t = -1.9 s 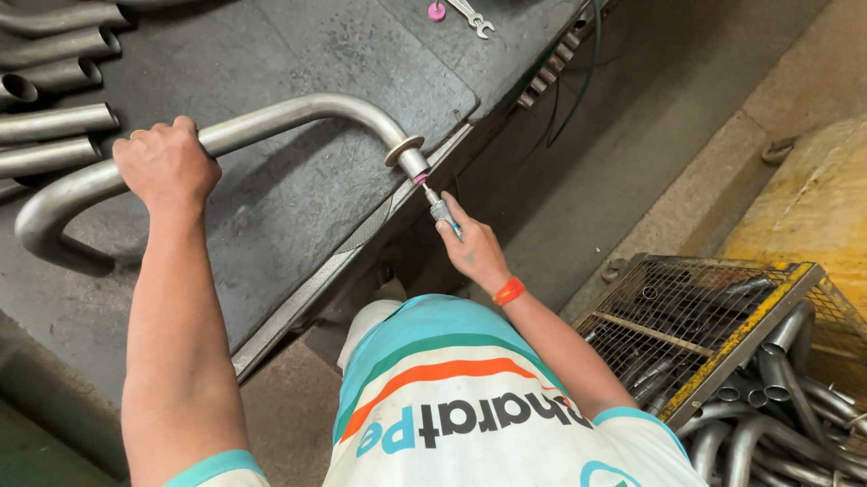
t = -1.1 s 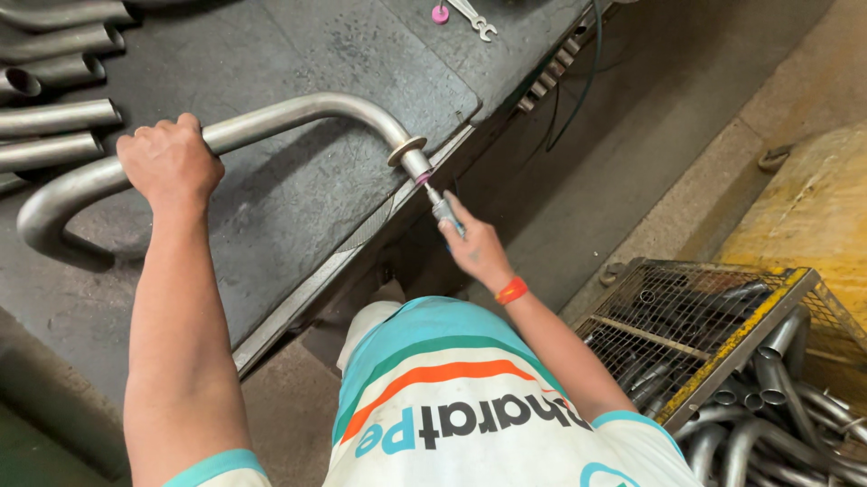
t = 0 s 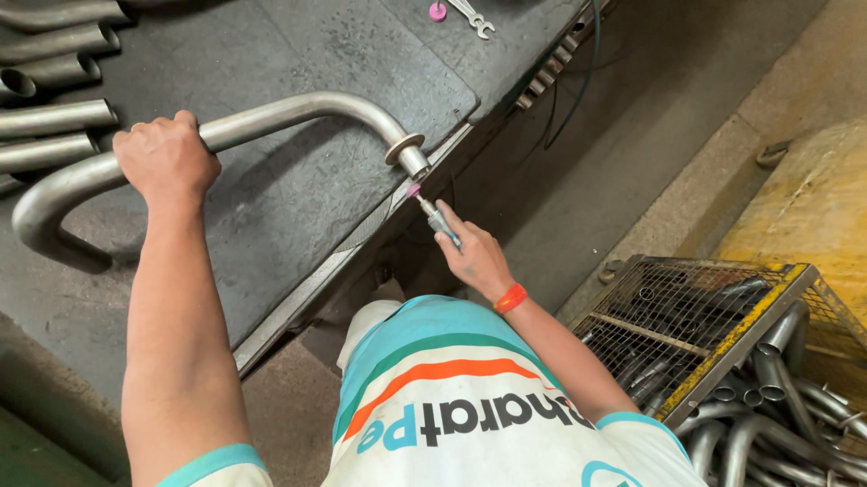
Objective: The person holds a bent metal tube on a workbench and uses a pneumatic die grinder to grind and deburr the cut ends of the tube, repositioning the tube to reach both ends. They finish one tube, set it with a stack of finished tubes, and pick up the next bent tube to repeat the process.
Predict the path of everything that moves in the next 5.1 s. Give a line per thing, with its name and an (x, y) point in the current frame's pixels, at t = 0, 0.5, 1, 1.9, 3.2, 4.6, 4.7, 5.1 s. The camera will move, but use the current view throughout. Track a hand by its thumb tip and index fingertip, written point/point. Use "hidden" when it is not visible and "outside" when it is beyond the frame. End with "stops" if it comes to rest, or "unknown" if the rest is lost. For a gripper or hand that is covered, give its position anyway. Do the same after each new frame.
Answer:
pneumatic die grinder with pink stone: (440, 225) (443, 210) (439, 216) (435, 214) (437, 217) (437, 216) (433, 218) (456, 201)
right hand: (439, 238)/(441, 200) (442, 221)/(443, 185) (439, 222)/(440, 193) (436, 226)/(436, 191) (438, 223)/(439, 194) (439, 222)/(440, 194) (434, 225)/(434, 194) (454, 208)/(457, 178)

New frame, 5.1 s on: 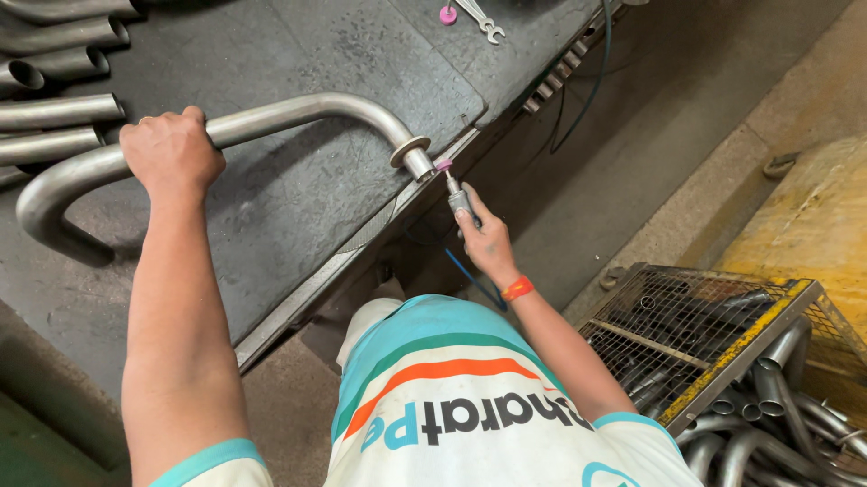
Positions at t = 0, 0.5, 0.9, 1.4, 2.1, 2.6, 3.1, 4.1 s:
pneumatic die grinder with pink stone: (461, 206) (458, 209) (453, 218) (443, 193) stops
right hand: (458, 213)/(463, 183) (456, 219)/(461, 187) (454, 227)/(457, 196) (439, 198)/(439, 187) stops

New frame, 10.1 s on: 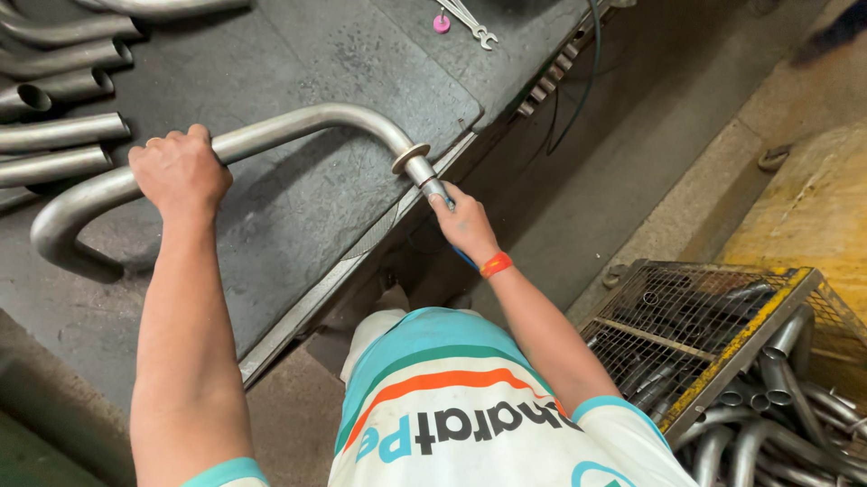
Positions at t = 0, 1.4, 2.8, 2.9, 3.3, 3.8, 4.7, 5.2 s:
bent steel tube with flange: (240, 143) (239, 144) (239, 143) (239, 144) (239, 143) (240, 143) (257, 224) (237, 270)
pneumatic die grinder with pink stone: (436, 193) (439, 195) (437, 193) (436, 194) (435, 191) (435, 192) (544, 251) (520, 250)
left hand: (199, 163)/(198, 158) (195, 162)/(197, 159) (196, 160)/(199, 156) (197, 160)/(199, 154) (196, 161)/(197, 157) (198, 166)/(198, 156) (238, 243)/(248, 216) (228, 297)/(234, 264)
right hand: (434, 195)/(436, 183) (436, 205)/(437, 190) (433, 195)/(430, 191) (433, 193)/(429, 189) (430, 192)/(434, 185) (430, 193)/(433, 189) (539, 255)/(537, 247) (516, 255)/(513, 248)

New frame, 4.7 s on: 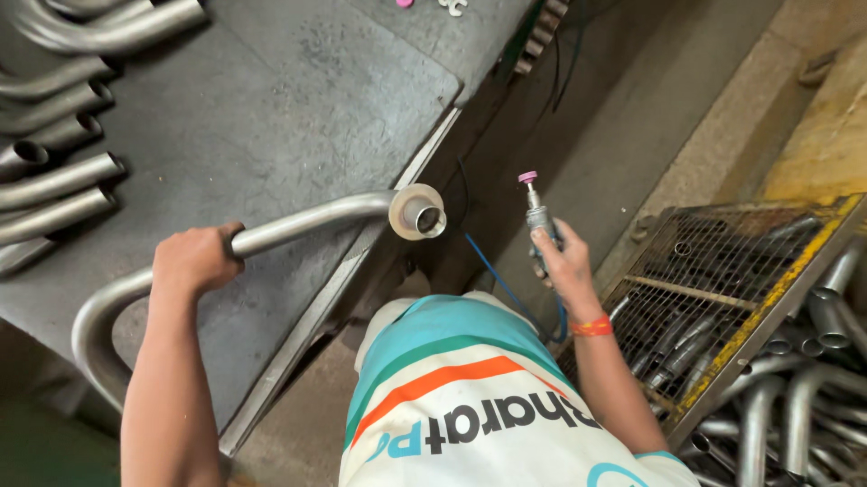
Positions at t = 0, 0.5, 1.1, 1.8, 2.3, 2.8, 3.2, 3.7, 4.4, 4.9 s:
bent steel tube with flange: (251, 242) (238, 291) outside (197, 191) (169, 210) (179, 205) stops
pneumatic die grinder with pink stone: (540, 226) (516, 228) (512, 224) (506, 182) (435, 176) (454, 188) (468, 237) (455, 230) stops
left hand: (235, 263)/(241, 236) (233, 318)/(234, 285) outside (219, 153)/(215, 145) (271, 186)/(263, 194) (216, 180)/(214, 176) stops
right hand: (535, 231)/(533, 222) (511, 235)/(509, 227) (507, 231)/(505, 219) (485, 196)/(501, 173) (412, 196)/(440, 172) (435, 203)/(456, 177) (464, 247)/(472, 210) (454, 242)/(454, 205) stops

